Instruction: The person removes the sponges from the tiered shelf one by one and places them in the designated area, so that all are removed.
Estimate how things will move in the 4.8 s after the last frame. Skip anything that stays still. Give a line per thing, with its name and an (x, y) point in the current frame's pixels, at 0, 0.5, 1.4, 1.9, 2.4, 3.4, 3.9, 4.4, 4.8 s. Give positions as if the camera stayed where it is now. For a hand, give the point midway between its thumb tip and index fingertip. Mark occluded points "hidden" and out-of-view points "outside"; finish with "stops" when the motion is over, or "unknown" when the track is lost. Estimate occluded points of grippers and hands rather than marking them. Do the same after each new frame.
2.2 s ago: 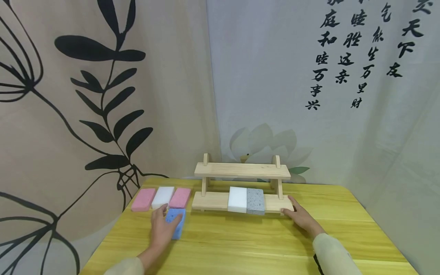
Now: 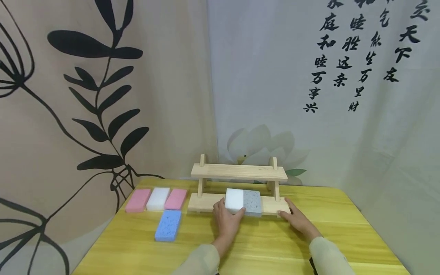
white sponge: (234, 200) (234, 200) (231, 198) (228, 197) (224, 200) (194, 199) (180, 197) (167, 199) (161, 201)
left hand: (231, 203) (232, 204) (228, 202) (225, 202) (219, 205) (188, 204) (174, 201) (160, 204) (153, 207)

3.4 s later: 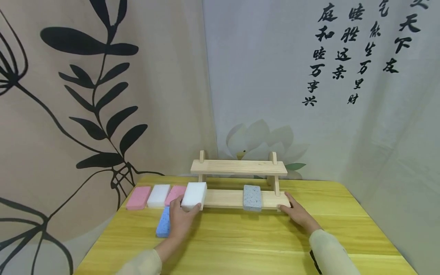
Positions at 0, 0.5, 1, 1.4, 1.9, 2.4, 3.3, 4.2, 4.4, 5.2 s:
white sponge: (194, 196) (180, 194) (167, 196) (161, 198) (148, 204) (146, 214) (148, 220) stops
left hand: (188, 200) (174, 198) (161, 201) (153, 204) (141, 209) (138, 219) (139, 224) (136, 220) (138, 215) (167, 202)

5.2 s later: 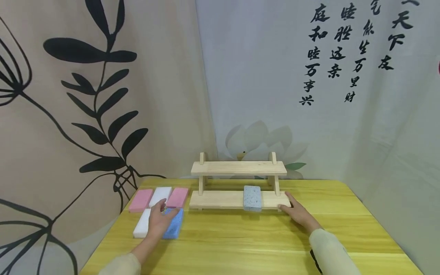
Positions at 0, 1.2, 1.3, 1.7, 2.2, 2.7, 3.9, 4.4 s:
gray sponge: (252, 199) (252, 199) (252, 199) (252, 199) (252, 197) (252, 197) (248, 198) (241, 199)
left hand: (168, 203) (226, 195) (229, 195) (240, 198) (247, 201) (250, 201) (244, 203) (235, 203)

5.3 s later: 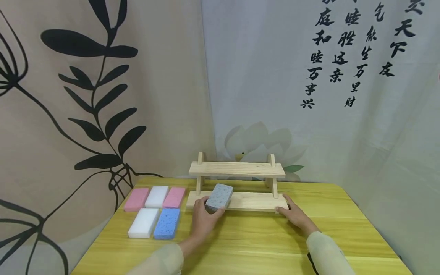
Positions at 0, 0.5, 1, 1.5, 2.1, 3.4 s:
gray sponge: (219, 198) (202, 195) (180, 194) (154, 195) (133, 203) (120, 221)
left hand: (213, 202) (195, 200) (173, 198) (146, 200) (124, 208) (111, 226)

